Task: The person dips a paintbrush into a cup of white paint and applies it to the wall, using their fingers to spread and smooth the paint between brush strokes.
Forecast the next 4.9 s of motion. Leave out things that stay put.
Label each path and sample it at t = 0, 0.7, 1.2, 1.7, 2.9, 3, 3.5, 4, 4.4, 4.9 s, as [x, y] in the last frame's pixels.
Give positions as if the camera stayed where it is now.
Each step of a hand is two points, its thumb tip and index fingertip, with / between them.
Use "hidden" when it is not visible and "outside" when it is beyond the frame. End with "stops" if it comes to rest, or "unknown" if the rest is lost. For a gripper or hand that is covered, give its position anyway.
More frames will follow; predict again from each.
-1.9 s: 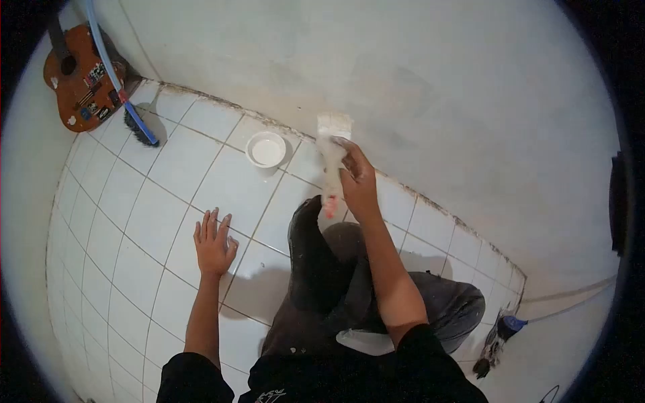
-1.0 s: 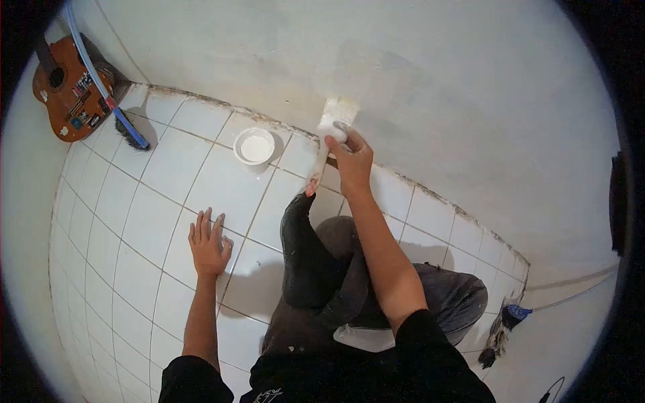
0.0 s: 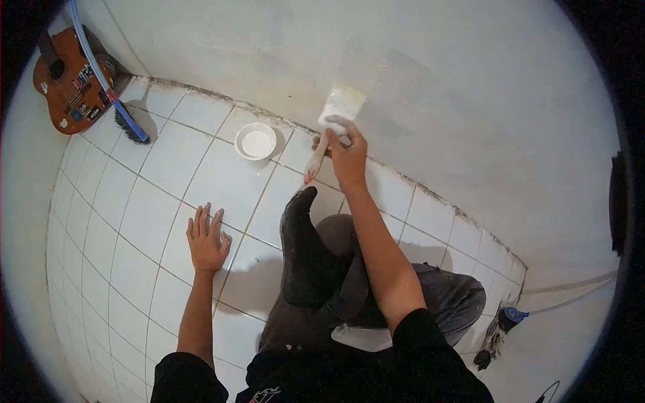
white paintbrush with red-tipped handle: [333, 126] [323, 145] [339, 118] [325, 143] [322, 148] [322, 148] [322, 151] [333, 150] [303, 106] [257, 120]
right hand: [327, 132]/[325, 122] [320, 146]/[321, 137] [332, 126]/[330, 119] [326, 144]/[324, 138] [315, 172]/[307, 147] [313, 170]/[308, 151] [310, 171]/[308, 158] [311, 153]/[317, 147] [292, 104]/[295, 97] [253, 113]/[265, 111]

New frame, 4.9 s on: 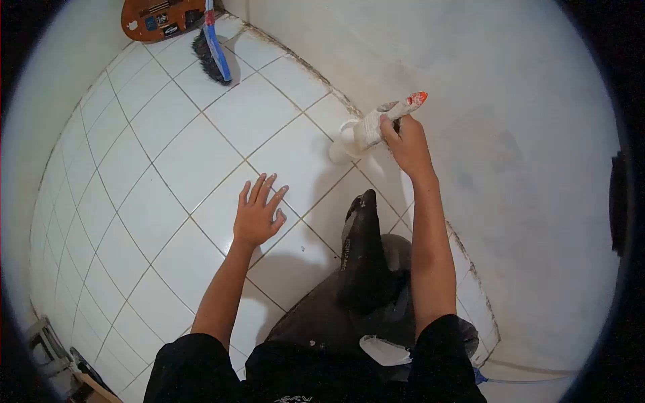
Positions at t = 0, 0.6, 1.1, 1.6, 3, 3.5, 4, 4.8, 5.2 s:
white paintbrush with red-tipped handle: [379, 124] [373, 126] [380, 125] [424, 149] [420, 160] [422, 164] [422, 163] [423, 166] [428, 165]
right hand: [382, 117]/[386, 120] [374, 120]/[381, 124] [383, 118]/[387, 123] [443, 158]/[433, 150] [407, 170]/[425, 155] [425, 165]/[420, 159] [427, 164]/[419, 159] [427, 167]/[420, 162] [432, 164]/[427, 159]

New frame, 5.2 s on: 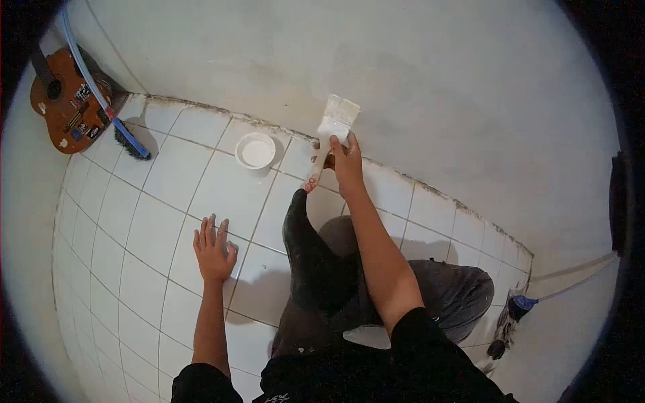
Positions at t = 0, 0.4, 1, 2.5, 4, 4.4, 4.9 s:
white paintbrush with red-tipped handle: [332, 135] [324, 152] [335, 135] [329, 157] [341, 154] [354, 148] [346, 155]
right hand: [332, 133]/[330, 130] [327, 146]/[332, 145] [334, 134]/[336, 130] [332, 144]/[331, 143] [349, 141]/[342, 143] [366, 134]/[360, 133] [352, 147]/[350, 148]

